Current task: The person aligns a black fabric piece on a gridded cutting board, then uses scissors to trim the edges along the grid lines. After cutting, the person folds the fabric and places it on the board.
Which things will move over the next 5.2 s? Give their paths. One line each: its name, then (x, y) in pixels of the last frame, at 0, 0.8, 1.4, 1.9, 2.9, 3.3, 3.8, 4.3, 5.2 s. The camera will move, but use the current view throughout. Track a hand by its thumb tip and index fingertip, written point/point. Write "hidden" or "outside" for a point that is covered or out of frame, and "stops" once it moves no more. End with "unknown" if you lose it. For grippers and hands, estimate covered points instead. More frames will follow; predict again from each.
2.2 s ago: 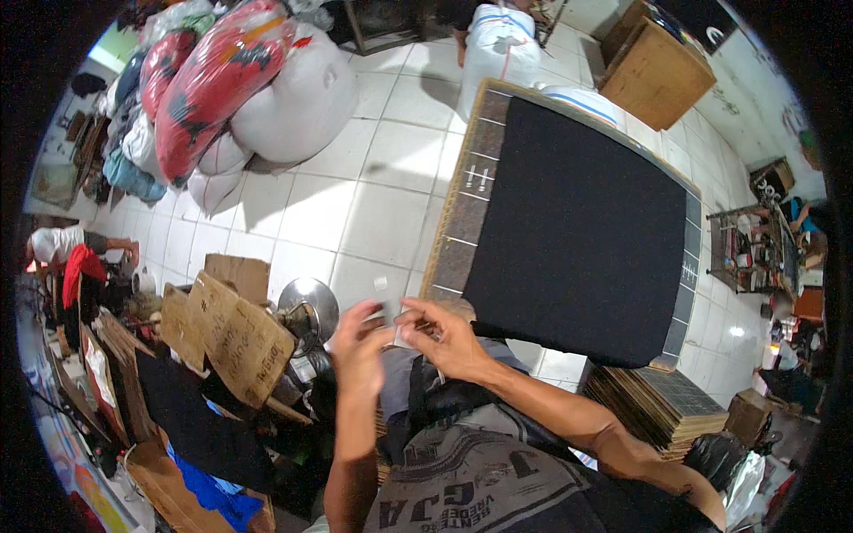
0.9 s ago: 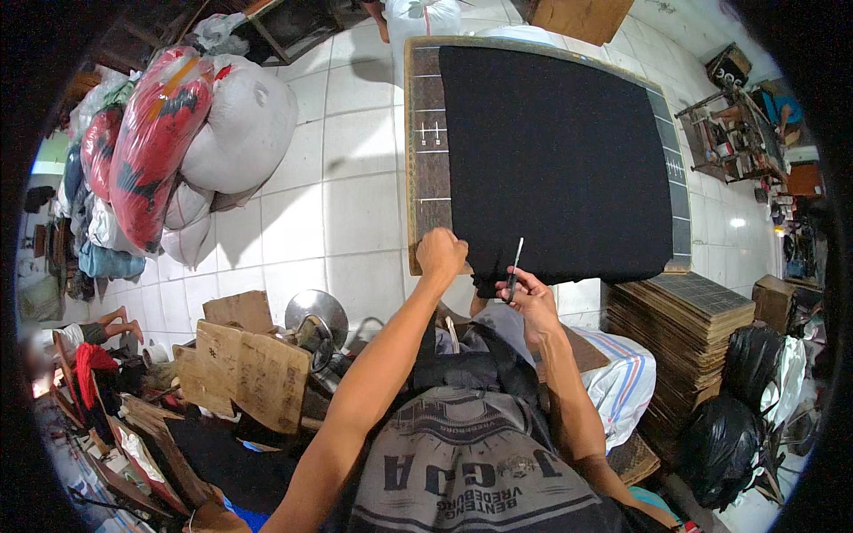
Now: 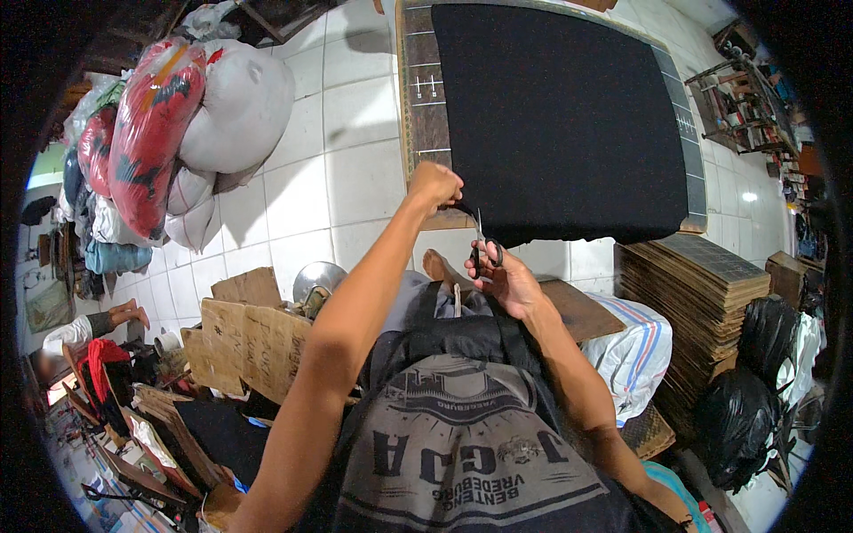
black-handled scissors: (481, 240) (469, 225) (466, 227) (466, 221) (469, 208) (469, 204) (467, 196) (465, 189) (465, 174)
large black fabric piece: (560, 123) (562, 119) (560, 114) (559, 112) (555, 107) stops
right hand: (493, 243)/(474, 247) (470, 227)/(464, 233) (464, 232)/(460, 235) (465, 226)/(461, 229) (467, 211)/(464, 218) (466, 206)/(463, 213) (467, 198)/(462, 207) (465, 192)/(461, 200) (465, 175)/(462, 185)

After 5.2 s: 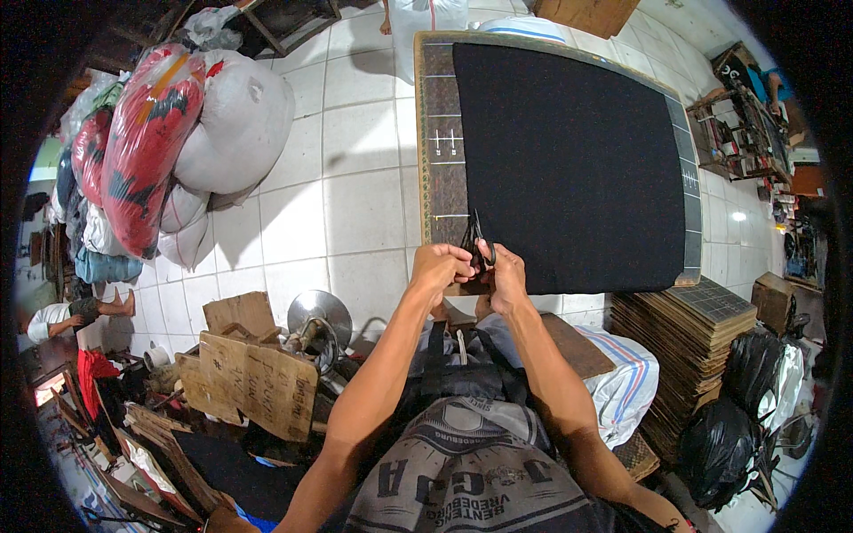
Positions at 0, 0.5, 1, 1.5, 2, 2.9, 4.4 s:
black-handled scissors: (480, 240) (479, 233) (480, 227) (480, 215) (478, 207) stops
thin black fabric strip: (467, 244) (465, 240) (467, 238) (467, 236) (468, 231) (457, 220) (456, 227)
left hand: (470, 267)/(468, 258) (472, 268)/(469, 259) (472, 271)/(470, 262) (472, 274)/(470, 264) (473, 275)/(470, 266) (464, 174)/(454, 173) (463, 191)/(452, 178)
right hand: (480, 242)/(475, 249) (480, 233)/(477, 244) (478, 226)/(477, 236) (478, 215)/(478, 228) (479, 206)/(478, 220) (487, 205)/(476, 213) (484, 205)/(474, 214)

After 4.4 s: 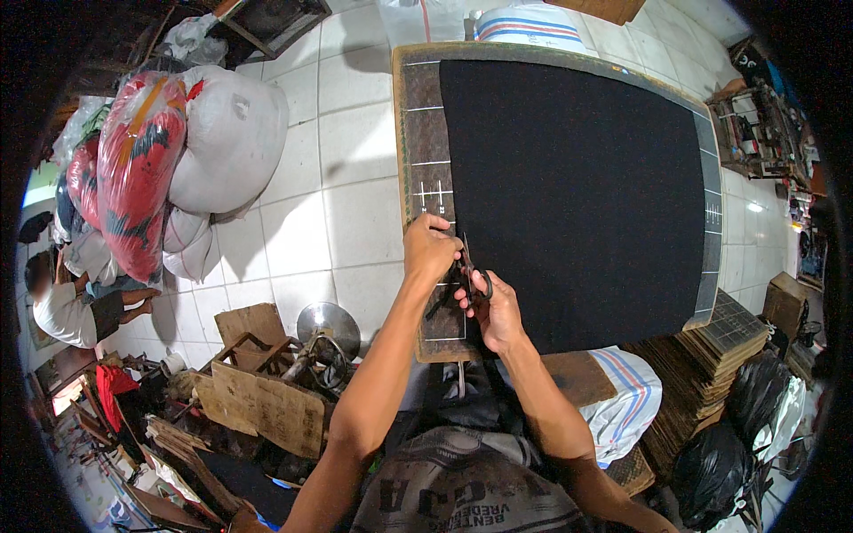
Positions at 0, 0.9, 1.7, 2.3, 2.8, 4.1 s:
black-handled scissors: (471, 269) (468, 254) (469, 234) (465, 228) stops
thin black fabric strip: (449, 284) (450, 283) (448, 274) (446, 274) (448, 257) (448, 256)
left hand: (457, 243)/(444, 226) (457, 242)/(442, 227) (456, 244)/(442, 229) (454, 245)/(443, 231) (446, 198)/(439, 191) (456, 192)/(443, 179)
right hand: (476, 270)/(467, 276) (470, 256)/(465, 263) (469, 236)/(466, 243) (465, 228)/(463, 236) (467, 228)/(462, 233) (472, 228)/(464, 234)

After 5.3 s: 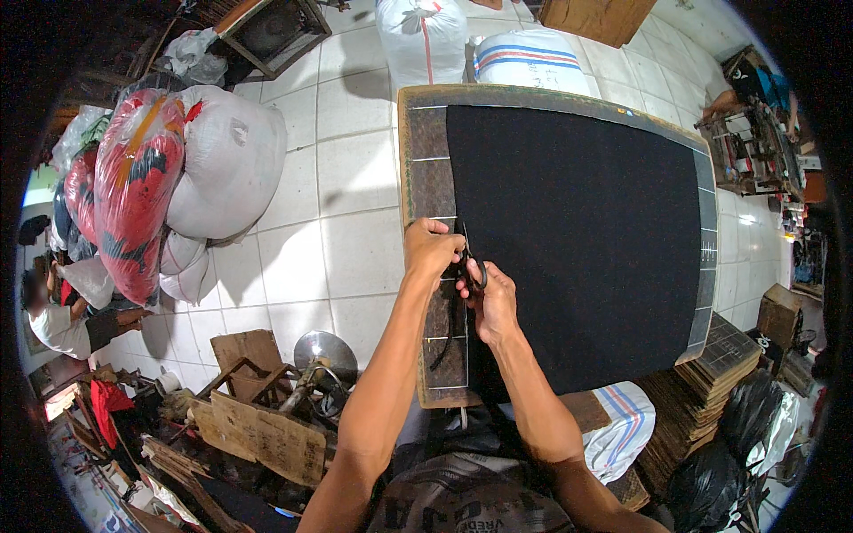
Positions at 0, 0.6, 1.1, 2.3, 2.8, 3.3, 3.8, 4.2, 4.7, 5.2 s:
black-handled scissors: (469, 260) (471, 247) (470, 234) (468, 216) (467, 209) (467, 201) (467, 195) stops
thin black fabric strip: (452, 302) (452, 300) (452, 297) (450, 288) (451, 284) (451, 280) (452, 273) (452, 263) stops
left hand: (459, 244)/(445, 232) (460, 243)/(446, 231) (458, 245)/(447, 234) (453, 246)/(441, 235) (454, 247)/(442, 234) (455, 248)/(443, 237) (444, 221)/(434, 211) (455, 163)/(445, 157) stops
right hand: (469, 260)/(465, 266) (470, 247)/(466, 257) (470, 236)/(467, 248) (469, 216)/(468, 229) (465, 209)/(466, 219) (466, 199)/(465, 211) (465, 196)/(465, 207) (473, 193)/(466, 201) (478, 190)/(466, 198) (471, 191)/(465, 200)

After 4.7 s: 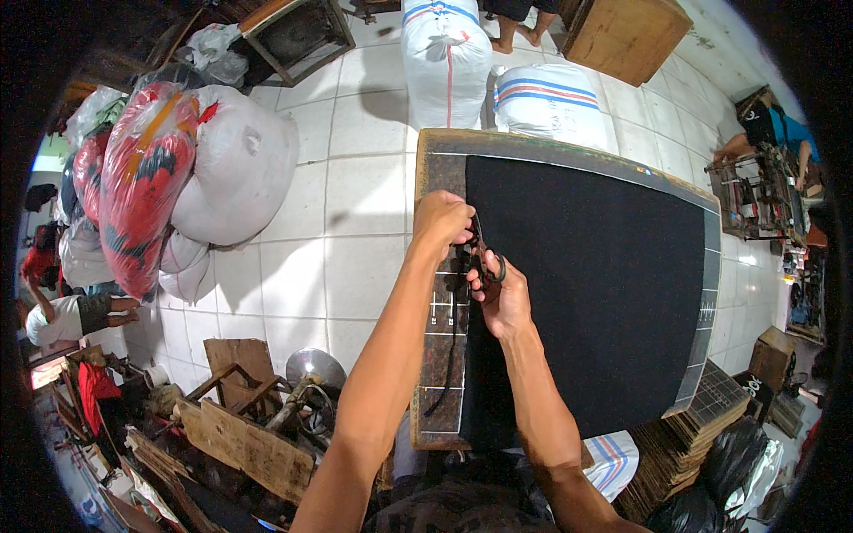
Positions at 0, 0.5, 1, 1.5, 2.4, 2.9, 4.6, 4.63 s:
black-handled scissors: (482, 249) (480, 247) (477, 246) (477, 235) (478, 214) (477, 207) (478, 178) (479, 178)
thin black fabric strip: (456, 312) (454, 310) (454, 312) (453, 311) (454, 308) (453, 306) (454, 292) (454, 293)
right hand: (490, 249)/(477, 254) (483, 248)/(475, 255) (477, 242)/(474, 252) (475, 232)/(476, 245) (475, 215)/(475, 227) (475, 204)/(475, 221) (475, 175)/(477, 189) (475, 174)/(476, 188)

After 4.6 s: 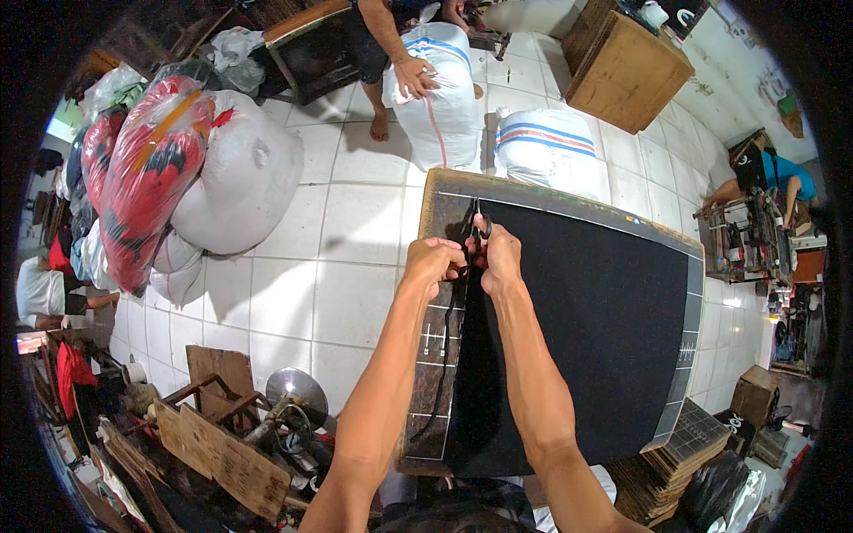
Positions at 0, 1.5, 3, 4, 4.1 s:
black-handled scissors: (480, 220) hidden (318, 475) hidden hidden
left hand: (462, 258)/(457, 248) outside outside (368, 524)/(354, 529) (336, 515)/(322, 514)
right hand: (476, 216)/(476, 229) (369, 458)/(368, 439) (312, 478)/(305, 465) (346, 490)/(341, 470) (386, 452)/(388, 429)

